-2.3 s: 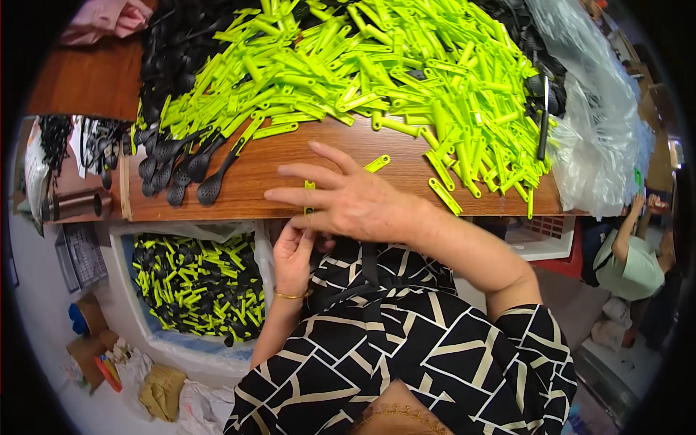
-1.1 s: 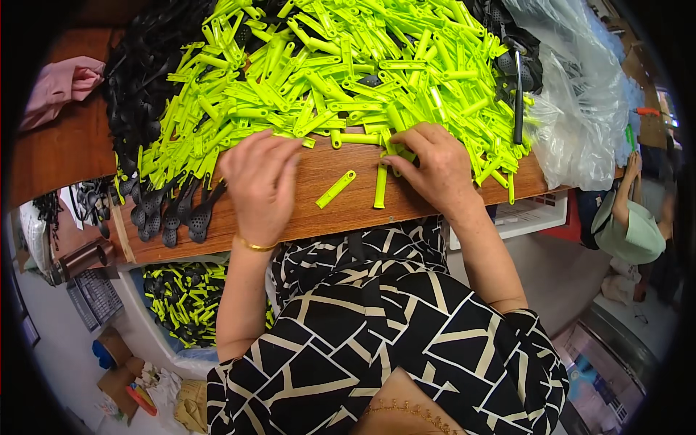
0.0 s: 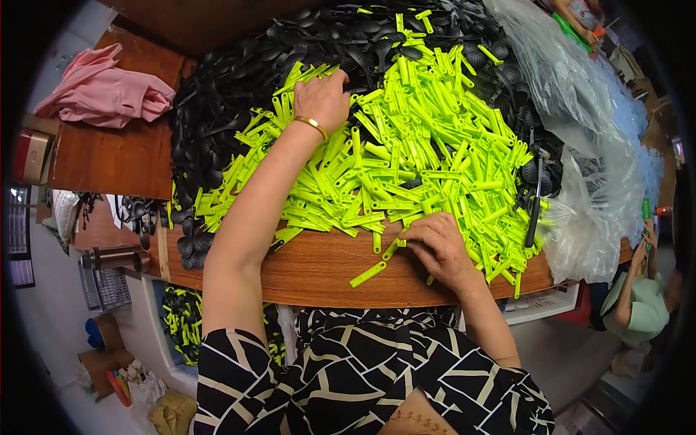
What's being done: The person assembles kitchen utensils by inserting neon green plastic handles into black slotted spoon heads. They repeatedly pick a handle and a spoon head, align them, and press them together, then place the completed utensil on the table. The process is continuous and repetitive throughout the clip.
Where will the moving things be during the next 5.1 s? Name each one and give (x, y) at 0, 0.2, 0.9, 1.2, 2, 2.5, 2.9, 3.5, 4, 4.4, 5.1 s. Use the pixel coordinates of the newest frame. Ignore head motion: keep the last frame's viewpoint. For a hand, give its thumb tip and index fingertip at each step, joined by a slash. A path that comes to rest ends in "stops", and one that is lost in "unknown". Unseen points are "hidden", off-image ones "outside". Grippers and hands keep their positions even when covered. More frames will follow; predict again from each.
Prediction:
black spoon head: hidden (344, 73) (386, 245) (362, 252) (341, 266) (329, 309) (331, 316) (332, 311) (321, 313) (284, 284) (281, 245)
neon green handle: (401, 241) (403, 243) (405, 207) (378, 234) (346, 265) hidden hidden hidden (324, 307) (305, 257) (294, 220)
left hand: (345, 96)/(343, 86) (348, 81)/(345, 71) (387, 236)/(396, 210) (361, 248)/(368, 236) (337, 272)/(339, 257) (329, 314)/(333, 309) (331, 315)/(333, 314) (330, 308)/(331, 302) (325, 314)/(323, 305) (295, 280)/(292, 270) (290, 238)/(281, 222)
right hand: (411, 246)/(406, 236) (411, 246)/(406, 237) (410, 210)/(402, 198) (391, 238)/(384, 228) (357, 269)/(345, 257) (340, 305)/(332, 301) (340, 309)/(335, 306) (337, 305)/(332, 301) (335, 310)/(330, 305) (399, 257)/(402, 239) (425, 245)/(424, 234)

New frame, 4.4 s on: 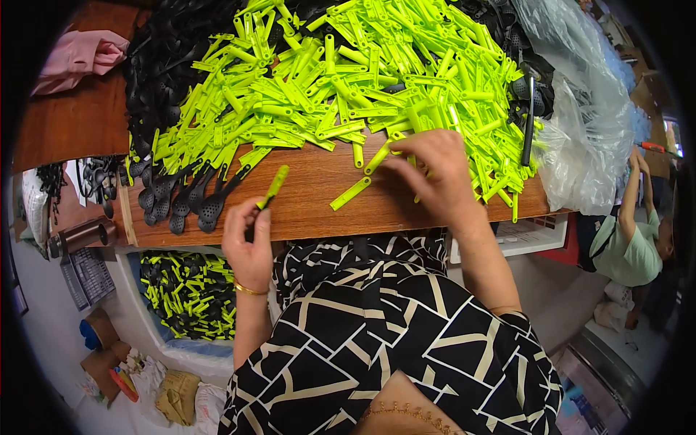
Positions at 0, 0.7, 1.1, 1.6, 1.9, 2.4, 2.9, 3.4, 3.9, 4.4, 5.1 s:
black spoon head: (256, 221) (247, 174) (246, 181) (244, 191) stops
neon green handle: (276, 183) (260, 140) hidden hidden hidden hidden hidden (259, 139) stops
black spoon head: hidden hidden hidden outside (333, 19) (362, 118) (343, 164) (301, 253) (311, 260) (307, 255) (304, 238)
neon green handle: hidden (402, 149) (397, 143) (396, 143) (408, 130) (403, 124) (365, 159) (305, 247) (307, 236) (310, 225) (313, 213)
neon green handle: (350, 194) (350, 194) (350, 194) (350, 194) (350, 194) (350, 194) (350, 194) (350, 194) (350, 194) (342, 201) (300, 233)
left hand: (267, 213)/(263, 202) (257, 164)/(246, 145) (309, 31)/(321, 10) outside (336, 26)/(335, 20) (370, 122)/(373, 110) (345, 170)/(350, 157) (298, 255)/(303, 245) (310, 244)/(317, 239) (308, 250)/(311, 240) (315, 234)/(312, 221)
right hand: (386, 170)/(389, 148) (414, 159)/(412, 146) (402, 147)/(398, 131) (401, 149)/(398, 135) (416, 136)/(412, 120) (415, 124)/(413, 113) (379, 163)/(372, 149) (314, 244)/(304, 243) (317, 234)/(305, 232) (360, 194)/(350, 189) (328, 226)/(318, 217)

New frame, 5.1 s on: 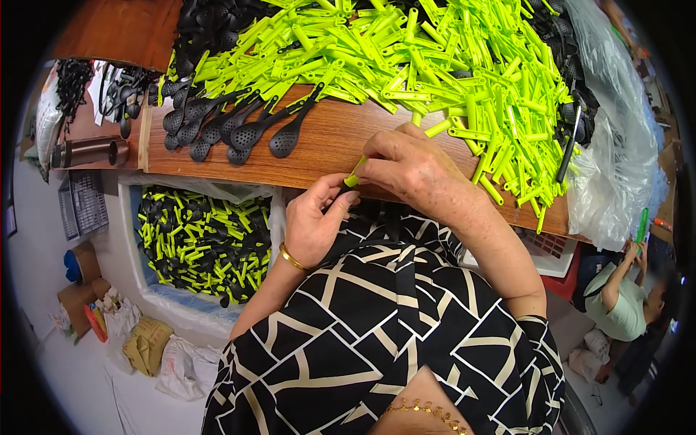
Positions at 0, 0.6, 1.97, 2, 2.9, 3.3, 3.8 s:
black spoon head: (289, 133) (289, 133) (289, 133) (289, 133) (311, 119) (348, 160) (348, 175)
neon green handle: (325, 79) (325, 79) (325, 79) (325, 79) (348, 88) (377, 131) (378, 153)
neon green handle: hidden hidden (407, 100) (406, 99) (400, 128) (390, 135) (386, 150)
left hand: (351, 194)/(350, 181) (355, 198)/(355, 183) (266, 232)/(262, 229) (268, 230)/(265, 227) (327, 110)/(326, 99) (370, 159)/(374, 144) (365, 171)/(369, 162)
right hand: (374, 185)/(367, 173) (374, 193)/(370, 179) (416, 109)/(416, 96) (414, 107)/(413, 94) (401, 131)/(407, 110) (391, 140)/(392, 121) (383, 160)/(393, 136)

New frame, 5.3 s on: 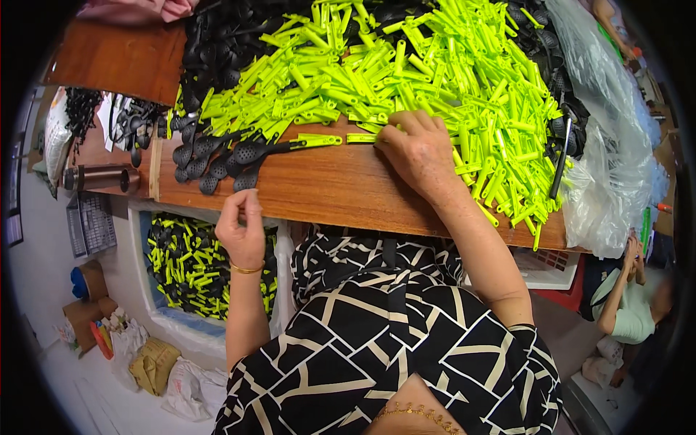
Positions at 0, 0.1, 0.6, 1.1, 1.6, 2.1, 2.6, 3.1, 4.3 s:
black slotted spoon head: hidden hidden hidden (380, 12) (373, 71) (411, 87) (406, 155) (389, 185) (352, 238)
neon green handle: (363, 138) (361, 133) (376, 146) (390, 154) (424, 143) (438, 152) (436, 145) (418, 175) (359, 213)
left hand: (252, 197)/(253, 194) (272, 167)/(273, 160) (378, 13)/(390, 5) (364, 22)/(372, 5) (355, 80)/(362, 60) (402, 94)/(406, 85) (409, 162)/(412, 146) (394, 186)/(399, 173) (353, 235)/(357, 232)
right hand: (384, 145)/(389, 138) (382, 142)/(384, 135) (387, 159)/(397, 151) (406, 164)/(402, 149) (419, 148)/(422, 139) (436, 153)/(441, 144) (448, 155)/(444, 141) (430, 176)/(427, 170) (360, 227)/(357, 208)

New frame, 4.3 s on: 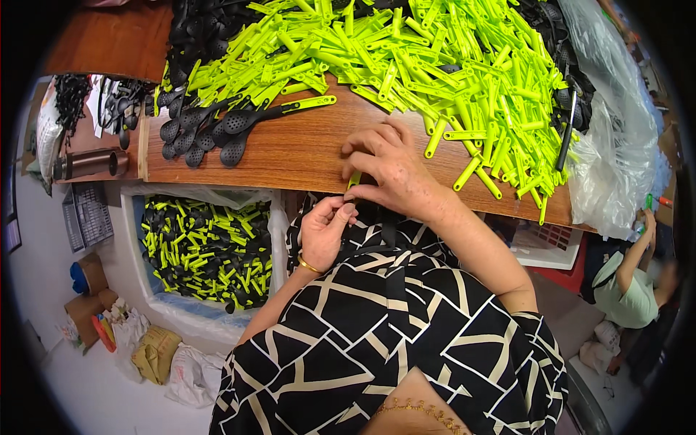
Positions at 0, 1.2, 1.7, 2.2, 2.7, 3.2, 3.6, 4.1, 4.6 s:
black slotted spoon head: (347, 207) (312, 150) (310, 125) (284, 134) stops
neon green handle: (355, 181) (351, 123) (340, 104) stops
bunch of black spoon heads: hidden hidden hidden hidden (557, 26) (557, 26) (542, 28) (539, 20) outside
clear plastic bag: (611, 120) (611, 120) (611, 120) (611, 120) (611, 120) (611, 120) (611, 112) (617, 112) (615, 84)
left hand: (348, 205)/(353, 202) (327, 151)/(325, 135) (329, 119)/(330, 98) outside outside outside (550, 20)/outside (540, 11)/outside outside
right hand: (355, 195)/(352, 174) (459, 128)/(466, 107) (484, 132)/(483, 117) (478, 115)/(492, 111) (471, 113)/(482, 110) (581, 54)/(566, 42) (561, 35)/(561, 27) (565, 16)/(560, 4) outside

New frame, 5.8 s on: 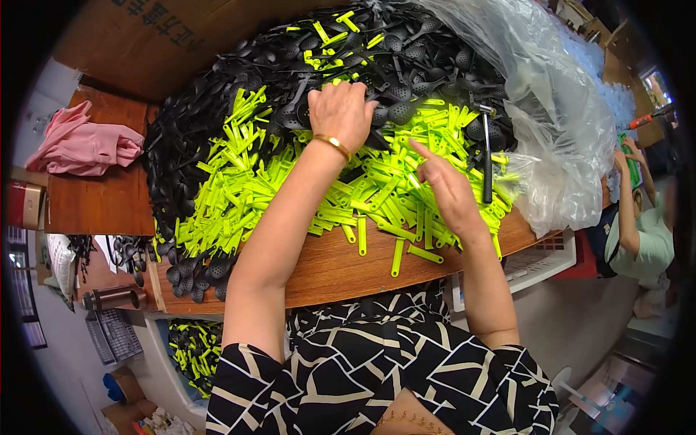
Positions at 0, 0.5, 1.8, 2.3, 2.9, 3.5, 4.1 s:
black slotted spoon head: hidden (342, 243) (357, 303) (348, 309) (352, 308) (316, 309) (266, 288)
neon green handle: hidden (376, 223) (374, 288) (363, 286) (353, 284) (330, 281) hidden
left hand: (371, 104)/(362, 92) (346, 250)/(351, 229) (360, 304)/(364, 284) (353, 309)/(356, 300) (358, 304)/(363, 298) (326, 302)/(328, 294) (337, 200)/(330, 179)
right hand: (419, 171)/(417, 143) (400, 237)/(377, 216) (380, 286)/(376, 274) (362, 297)/(354, 296) (353, 300)/(334, 275) (371, 227)/(367, 213) (374, 237)/(367, 218)

